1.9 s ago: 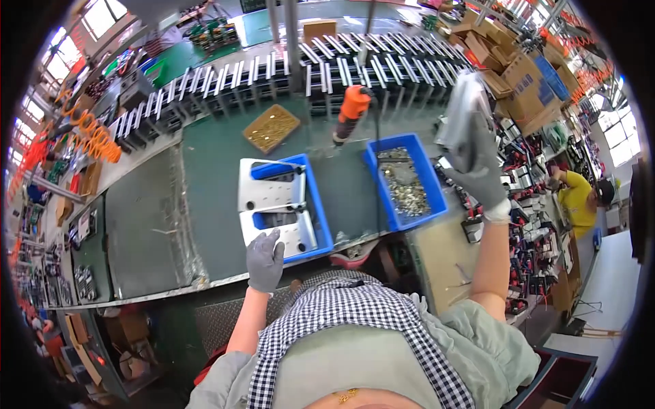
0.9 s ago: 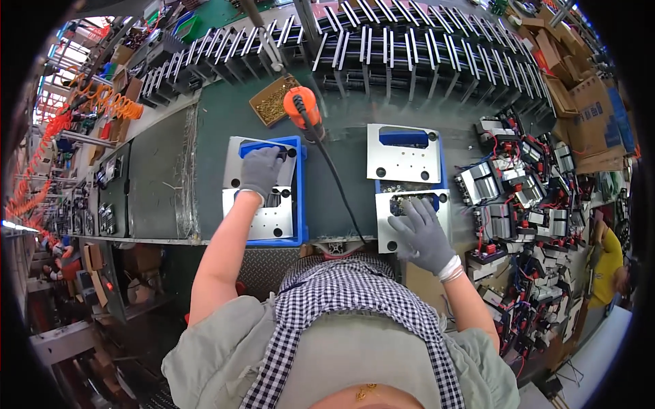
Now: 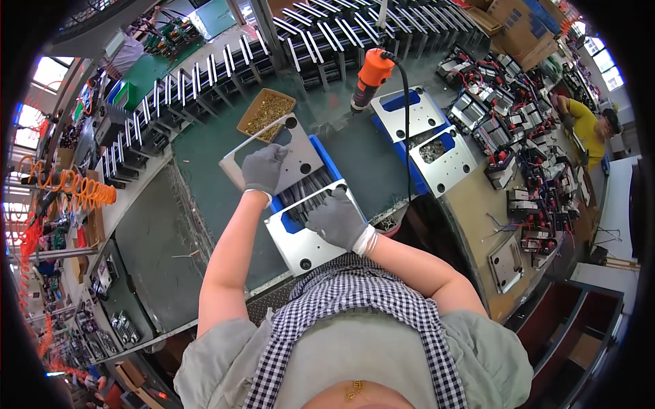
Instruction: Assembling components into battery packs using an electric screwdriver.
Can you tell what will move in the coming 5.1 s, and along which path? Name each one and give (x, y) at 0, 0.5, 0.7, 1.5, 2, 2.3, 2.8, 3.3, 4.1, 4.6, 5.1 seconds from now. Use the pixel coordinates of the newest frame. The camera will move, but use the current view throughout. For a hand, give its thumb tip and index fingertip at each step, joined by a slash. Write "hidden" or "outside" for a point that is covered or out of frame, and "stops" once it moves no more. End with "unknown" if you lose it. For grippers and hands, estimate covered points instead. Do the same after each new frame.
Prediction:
silver metal plate with slot: (407, 112) (407, 112) (407, 112) (414, 113) (399, 112) (411, 116) (411, 117) (419, 118) stops
silver metal plate with slot: (443, 161) (443, 161) (443, 161) (429, 162) (427, 164) (431, 164) (432, 167) (447, 161) stops
silver metal plate with slot: (274, 156) (306, 171) (298, 173) stops
silver metal plate with slot: (312, 231) (326, 228) (336, 227) stops
empty blue plastic bin: hidden hidden hidden hidden (332, 177) (332, 177) (332, 177) (229, 236) (248, 253) (247, 261) (239, 251)
left hand: (285, 148)/(279, 153) (313, 162)/(307, 167) (302, 156)/(298, 146) (421, 110)/(405, 92) (410, 110)/(401, 106) (419, 111)/(412, 106) (420, 120)/(415, 103) (273, 248)/(242, 235) (277, 267)/(258, 252) (270, 301)/(245, 297) (235, 300)/(211, 300)
right hand: (310, 224)/(320, 224) (327, 221)/(329, 221) (365, 221)/(367, 212) (442, 179)/(423, 157) (476, 236)/(483, 202) (441, 183)/(426, 156) (438, 182)/(424, 157) (437, 236)/(436, 213) (491, 252)/(481, 239) (497, 274)/(510, 249) (376, 286)/(350, 259)

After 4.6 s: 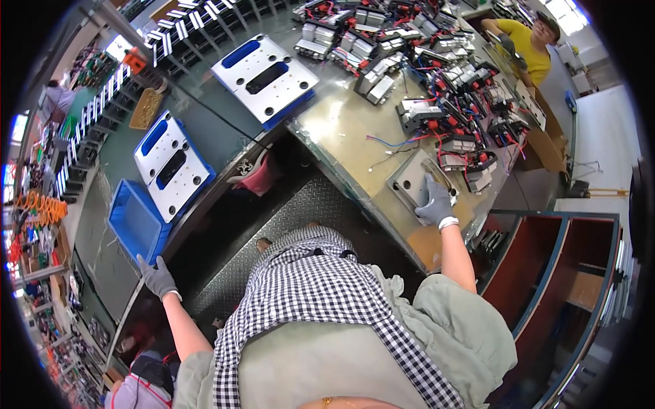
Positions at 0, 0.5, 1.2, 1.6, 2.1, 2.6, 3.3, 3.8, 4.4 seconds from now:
silver metal plate with slot: hidden (144, 202) (107, 213) (124, 196) (127, 193) hidden hidden hidden hidden
silver metal plate with slot: hidden (141, 213) (103, 218) (114, 233) (107, 235) hidden hidden hidden hidden
left hand: (159, 256)/(139, 253) (141, 261)/(125, 264) (109, 231)/(100, 225) (137, 188)/(140, 180) (132, 187)/(134, 177) (210, 216)/(215, 194) (297, 347)/(316, 343) (323, 385)/(342, 385) (347, 387)/(368, 392)
right hand: (418, 209)/(429, 175) (193, 214)/(158, 187) (143, 217)/(121, 205) (161, 241)/(142, 226) (157, 238)/(141, 227) (273, 321)/(286, 320) outside outside outside

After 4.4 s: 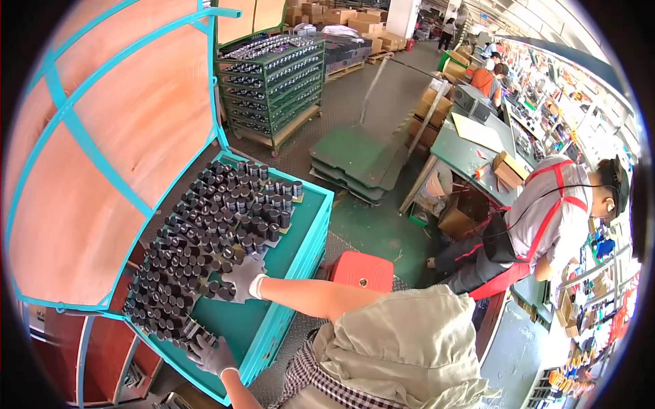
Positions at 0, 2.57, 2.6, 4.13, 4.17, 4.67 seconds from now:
purple capacitor circuit board: (223, 287) hidden hidden outside stops

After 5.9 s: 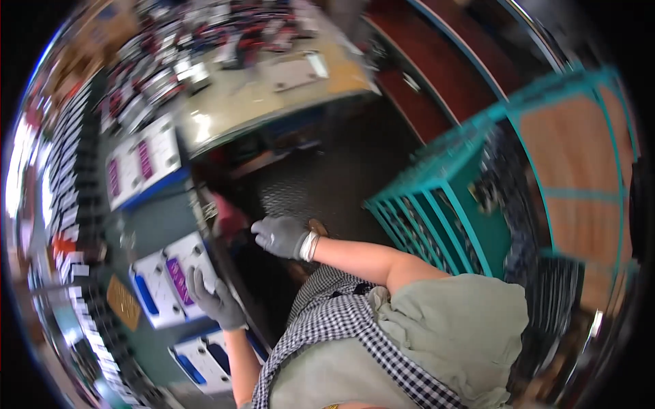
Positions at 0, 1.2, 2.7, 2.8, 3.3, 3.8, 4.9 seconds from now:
purple capacitor circuit board: hidden hidden (378, 240) (336, 285) (242, 374) (246, 362) (239, 372)
purple capacitor circuit board: hidden hidden (415, 143) (385, 157) (202, 317) stops
purple capacitor circuit board: hidden hidden (441, 131) (409, 135) (183, 295) stops
left hand: (217, 280)/(197, 270) (468, 212)/(475, 196) (375, 257)/(360, 229) (341, 305)/(308, 262) (246, 368)/(239, 371) (264, 369)/(244, 372) (249, 368)/(224, 371)
right hand: (258, 238)/(258, 231) (484, 216)/(486, 216) (468, 130)/(435, 124) (436, 127)/(400, 128) (201, 287)/(201, 289) (188, 282)/(192, 290) (178, 275)/(185, 291)

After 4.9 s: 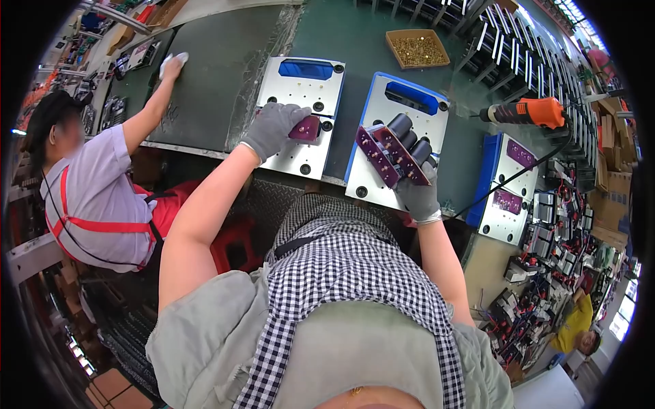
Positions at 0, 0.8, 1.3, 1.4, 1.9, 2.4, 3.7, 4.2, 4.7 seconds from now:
silver metal plate with slot: (409, 110) (409, 110) (409, 110) (409, 110) (409, 110) (408, 128) (401, 128) (401, 122) (406, 120)
purple capacitor circuit board: (377, 157) (344, 131) (313, 69) (312, 74) (300, 74) (300, 74) (300, 74) (300, 74) (314, 75)
purple capacitor circuit board: (403, 151) (371, 127) (353, 97) (353, 98) (348, 82) (425, 101) (427, 105) (409, 105) (409, 105)
left hand: (296, 136)/(307, 111) (320, 146)/(320, 105) (302, 79)/(316, 53) (300, 79)/(318, 58) (345, 73)/(363, 79) (417, 113)/(430, 88) (410, 113)/(428, 94) (365, 103)/(369, 68) (306, 92)/(312, 61)
right hand: (420, 164)/(402, 148) (361, 143)/(371, 133) (381, 106)/(351, 94) (379, 107)/(349, 97) (352, 115)/(368, 95) (448, 118)/(451, 114) (441, 125)/(446, 116) (441, 121)/(450, 111) (344, 92)/(355, 80)

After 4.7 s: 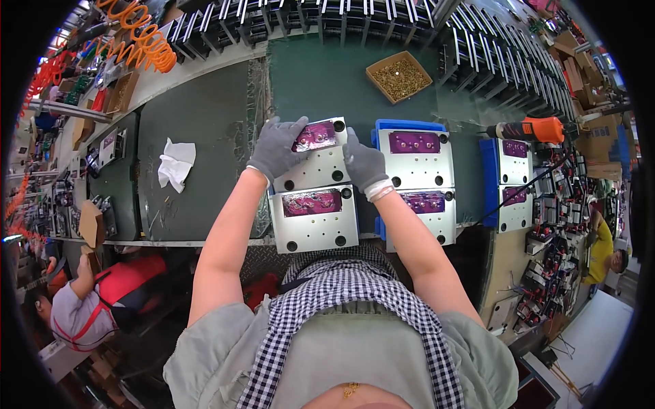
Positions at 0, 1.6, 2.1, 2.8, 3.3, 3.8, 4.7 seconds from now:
orange electric screwdriver: (532, 130) (532, 130) (532, 130) (532, 130) (532, 130) (526, 126) (526, 145)
left hand: (308, 155)/(305, 121) (242, 219)/(226, 205) (302, 220)/(291, 204) (294, 237)/(292, 227) (349, 218)/(344, 218) (394, 85)/(393, 78) (378, 44)/(381, 46)
right hand: (345, 145)/(351, 128) (393, 238)/(395, 214) (459, 276)/(464, 261) (460, 280)/(464, 266) (477, 231)/(483, 209) (509, 126)/(521, 109) (506, 152)/(513, 130)

